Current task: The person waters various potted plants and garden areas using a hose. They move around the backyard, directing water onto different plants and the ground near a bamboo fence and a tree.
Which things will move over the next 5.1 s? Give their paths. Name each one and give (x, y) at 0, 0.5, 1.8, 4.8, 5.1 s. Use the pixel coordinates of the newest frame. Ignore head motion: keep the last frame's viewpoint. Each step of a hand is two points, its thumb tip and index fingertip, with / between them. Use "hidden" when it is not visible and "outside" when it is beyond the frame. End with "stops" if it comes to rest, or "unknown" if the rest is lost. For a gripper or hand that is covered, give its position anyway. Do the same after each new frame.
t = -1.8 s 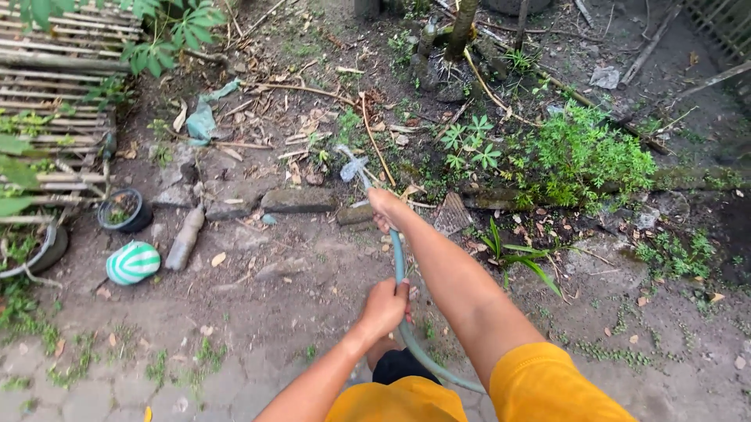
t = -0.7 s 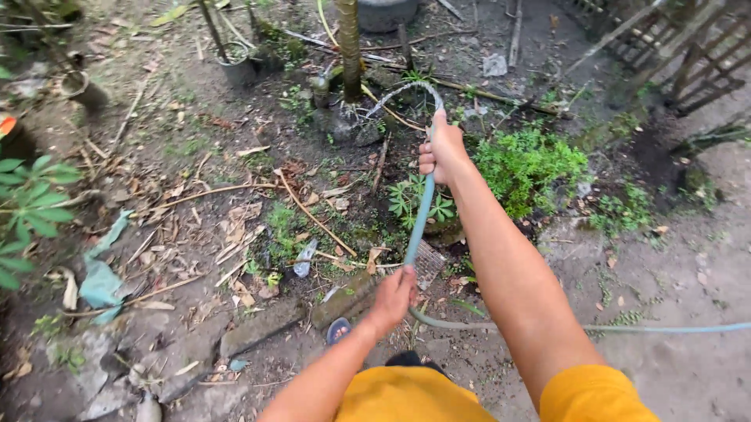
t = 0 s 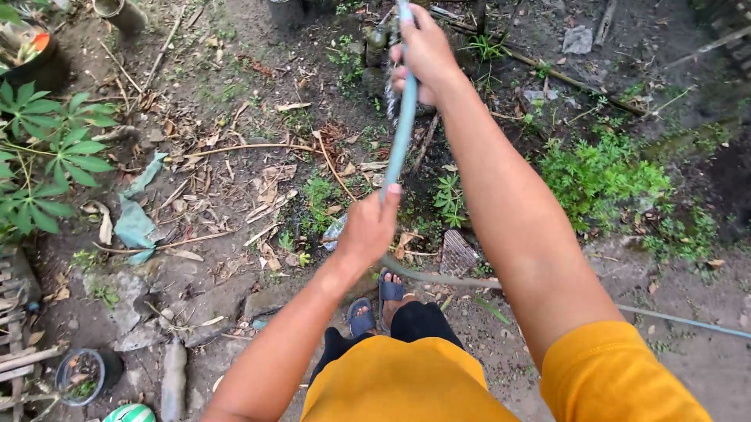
blue-green garden hose: (400, 141) (449, 97) outside outside outside
left hand: (396, 189)/(401, 222) (438, 152)/(422, 177) (498, 8)/(501, 16) (486, 53)/(475, 62) (490, 8)/(480, 17)
right hand: (407, 23)/(398, 5) outside outside outside outside

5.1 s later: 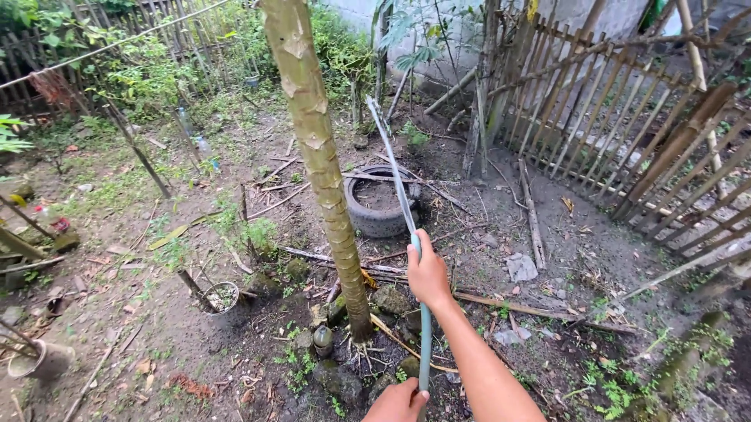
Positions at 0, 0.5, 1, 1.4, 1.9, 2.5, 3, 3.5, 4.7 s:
blue-green garden hose: (425, 346) (445, 325) (436, 326) (438, 327) (438, 329) (438, 328) (447, 332) (449, 333) (305, 415)
left hand: (428, 392)/(420, 400) (445, 374)/(440, 385) (437, 373)/(430, 385) (439, 376)/(433, 386) (439, 378)/(434, 392) (441, 379)/(436, 394) (449, 382)/(444, 396) (450, 384)/(445, 401) outside
right hand: (412, 247)/(409, 238) (438, 225)/(434, 221) (424, 226)/(419, 220) (424, 228)/(419, 222) (425, 230)/(421, 224) (424, 232)/(419, 225) (431, 235)/(426, 228) (434, 235)/(430, 229) (263, 332)/(264, 320)

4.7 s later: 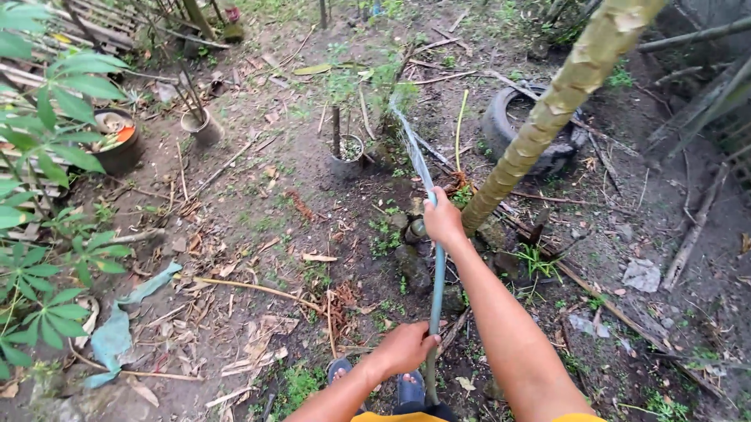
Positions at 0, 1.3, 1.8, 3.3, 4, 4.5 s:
blue-green garden hose: (438, 287) (414, 255) (410, 250) (427, 265) (413, 268) (415, 271)
left hand: (439, 337)/(434, 347) (425, 298)/(414, 311) (423, 288)/(415, 302) (434, 309)/(421, 321) (429, 309)/(413, 327) (433, 314)/(414, 330)
right hand: (429, 201)/(429, 191) (390, 182)/(389, 177) (386, 182)/(384, 178) (414, 192)/(413, 188) (387, 203)/(383, 200) (387, 204)/(386, 201)

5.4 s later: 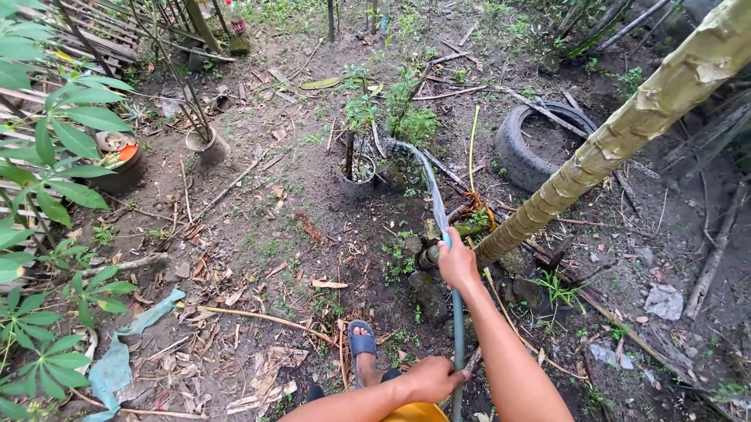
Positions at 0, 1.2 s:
right hand: (445, 245)/(444, 231) (458, 227)/(455, 220)

